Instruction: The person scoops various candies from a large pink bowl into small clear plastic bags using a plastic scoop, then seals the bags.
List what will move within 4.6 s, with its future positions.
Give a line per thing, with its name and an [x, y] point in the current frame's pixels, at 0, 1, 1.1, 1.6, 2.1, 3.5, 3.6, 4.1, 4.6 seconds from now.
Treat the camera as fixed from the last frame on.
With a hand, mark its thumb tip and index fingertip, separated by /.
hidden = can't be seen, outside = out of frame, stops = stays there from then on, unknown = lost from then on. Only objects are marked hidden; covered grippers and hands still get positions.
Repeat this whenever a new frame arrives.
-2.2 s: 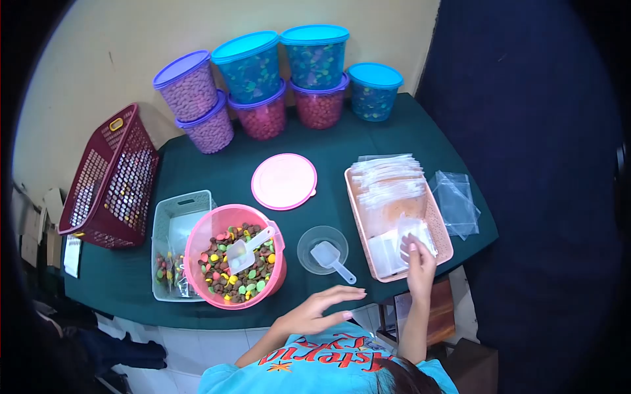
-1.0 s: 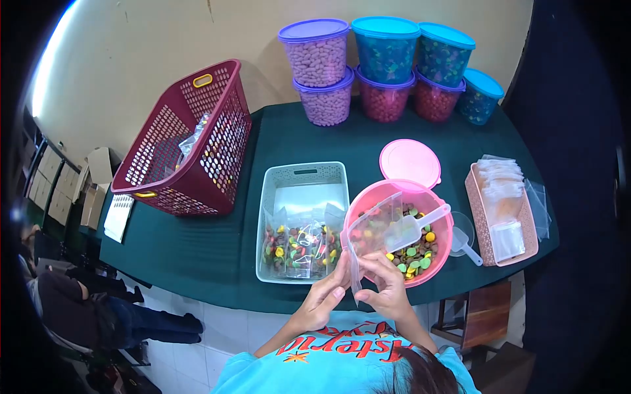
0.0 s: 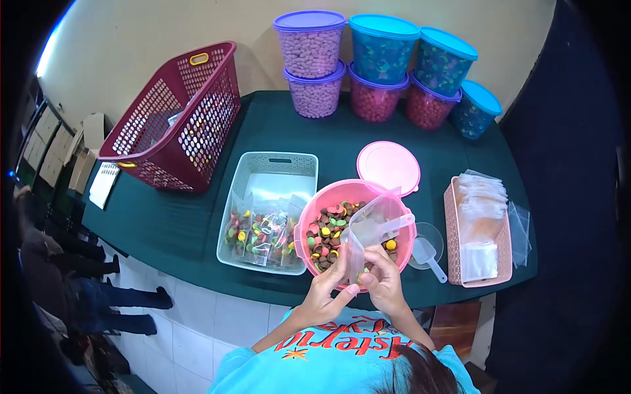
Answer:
clear plastic zip bag: [369, 232] [342, 261] [336, 262] [324, 268] [329, 280] [293, 262] [294, 265] [301, 271] [303, 269]
large translucent plastic scoop: [375, 230] [375, 230] [375, 230] [375, 230] [375, 230] [351, 201] [349, 202] [342, 217] [337, 236]
left hand: [357, 287]/[344, 243] [297, 257]/[300, 250] [289, 256]/[293, 249] [339, 305]/[356, 252] [342, 307]/[337, 259] [294, 297]/[296, 238] [296, 300]/[297, 240] [314, 305]/[295, 238] [314, 300]/[296, 241]
right hand: [356, 280]/[353, 250] [380, 269]/[374, 255] [376, 268]/[370, 254] [365, 277]/[354, 260] [374, 271]/[363, 253] [367, 208]/[355, 193] [364, 209]/[352, 193] [358, 228]/[341, 206] [354, 250]/[334, 226]

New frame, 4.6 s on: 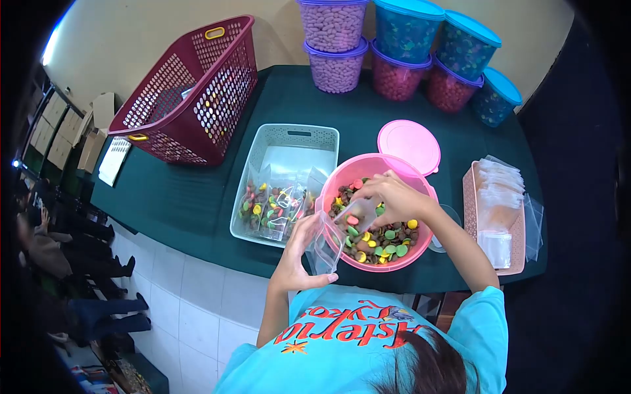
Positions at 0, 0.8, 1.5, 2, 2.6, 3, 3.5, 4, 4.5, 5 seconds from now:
clear plastic zip bag: [324, 244] [332, 225] [340, 238] [315, 242] [315, 228] [298, 239] [306, 250] [334, 236] [343, 242] [336, 241]
large translucent plastic scoop: [359, 212] [393, 198] [383, 208] [402, 224] [368, 200] [364, 219] [363, 227] [396, 205] [390, 225] [388, 217]
left hand: [335, 277]/[318, 214] [337, 254]/[330, 198] [356, 264]/[329, 204] [328, 273]/[307, 209] [324, 261]/[312, 195] [314, 267]/[288, 205] [323, 282]/[293, 220] [348, 265]/[332, 204] [358, 270]/[350, 206] [353, 268]/[318, 202]
right hand: [377, 227]/[357, 201] [413, 220]/[404, 182] [416, 221]/[405, 189] [422, 230]/[407, 208] [380, 217]/[377, 186] [381, 231]/[365, 204] [383, 239]/[366, 211] [421, 227]/[411, 182] [416, 245]/[406, 204] [401, 225]/[400, 192]

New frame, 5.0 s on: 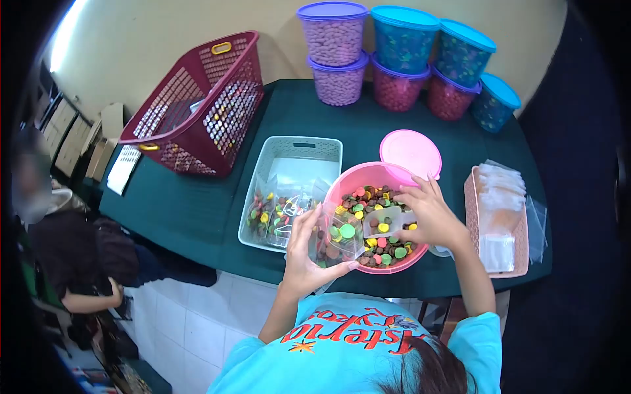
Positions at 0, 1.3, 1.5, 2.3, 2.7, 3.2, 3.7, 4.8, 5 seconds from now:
clear plastic zip bag: [337, 242] [372, 249] [368, 257] [367, 260] [369, 260] [378, 269] [406, 269] [285, 230] [279, 216]
left hand: [354, 267]/[320, 205] [354, 232]/[360, 230] [349, 231]/[356, 229] [361, 238]/[364, 236] [371, 246]/[375, 241] [378, 260]/[382, 253] [392, 273]/[395, 267] [256, 235]/[267, 224] [255, 224]/[265, 213]
right hand: [400, 228]/[399, 196] [404, 232]/[400, 234] [395, 237]/[392, 239] [385, 236]/[384, 232] [378, 245]/[382, 245] [390, 263]/[391, 255] [430, 268]/[434, 266] [276, 233]/[296, 212] [262, 229]/[288, 206]

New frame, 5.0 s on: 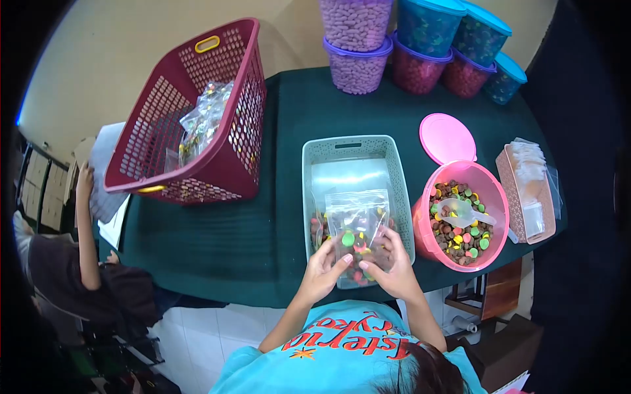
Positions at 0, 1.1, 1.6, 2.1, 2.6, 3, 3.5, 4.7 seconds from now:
clear plastic zip bag: hidden hidden hidden [540, 217] [541, 217] [565, 207] [541, 233] [487, 242]
left hand: [352, 261]/[352, 242] [353, 275]/[355, 272] [477, 299]/[473, 297] [538, 264]/[539, 251] [543, 263]/[542, 247] [548, 250]/[551, 228] [513, 280]/[520, 251] [465, 291]/[482, 258]
right hand: [363, 264]/[380, 227] [376, 283]/[384, 247] [523, 267]/[528, 245] [534, 232]/[538, 223] [539, 227]/[537, 220] [564, 224]/[562, 216] [519, 281]/[520, 260] [479, 269]/[493, 243]

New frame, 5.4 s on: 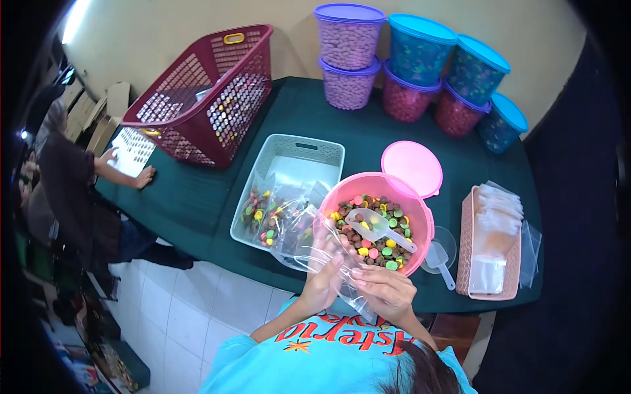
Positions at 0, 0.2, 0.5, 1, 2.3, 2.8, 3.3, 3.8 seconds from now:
clear plastic zip bag: [325, 256] [354, 251] [361, 269] [364, 283] [338, 282] [341, 285] [320, 251] [324, 266]
large translucent plastic scoop: [375, 228] [375, 228] [375, 228] [375, 228] [375, 228] [375, 228] [371, 225] [389, 214]
left hand: [333, 262]/[328, 222] [304, 284]/[311, 212] [293, 258]/[294, 219] [309, 263]/[322, 246] [358, 308]/[363, 287] [359, 321]/[378, 269] [322, 279]/[325, 228] [327, 296]/[330, 243]
right hand: [355, 287]/[357, 283] [367, 274]/[376, 272] [390, 277]/[392, 261] [391, 288]/[393, 273] [365, 286]/[365, 270] [353, 294]/[365, 268] [375, 238]/[394, 216] [405, 228]/[406, 206]

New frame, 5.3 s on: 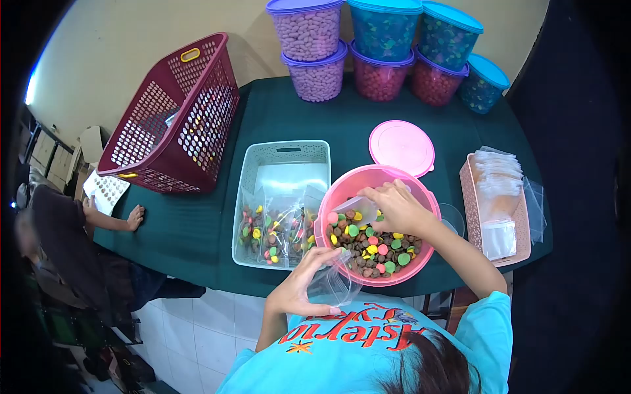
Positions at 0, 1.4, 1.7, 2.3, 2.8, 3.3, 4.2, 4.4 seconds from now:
clear plastic zip bag: [334, 280] [325, 259] [337, 258] [342, 280] [334, 274] [322, 257] stops
large translucent plastic scoop: [357, 209] [381, 222] [383, 229] [399, 247] [385, 257] [357, 203] [377, 253] [373, 251]
left hand: [337, 314]/[340, 252] [344, 288]/[321, 231] [355, 288]/[331, 230] [361, 304]/[338, 245] [347, 304]/[330, 242] [335, 288]/[317, 228] [341, 283]/[321, 228] [342, 284]/[322, 228]
right hand: [379, 224]/[364, 194] [404, 237]/[386, 202] [413, 247]/[392, 206] [423, 257]/[408, 228] [407, 265]/[385, 241] [376, 207]/[359, 191] [403, 261]/[379, 239] [391, 257]/[368, 239]

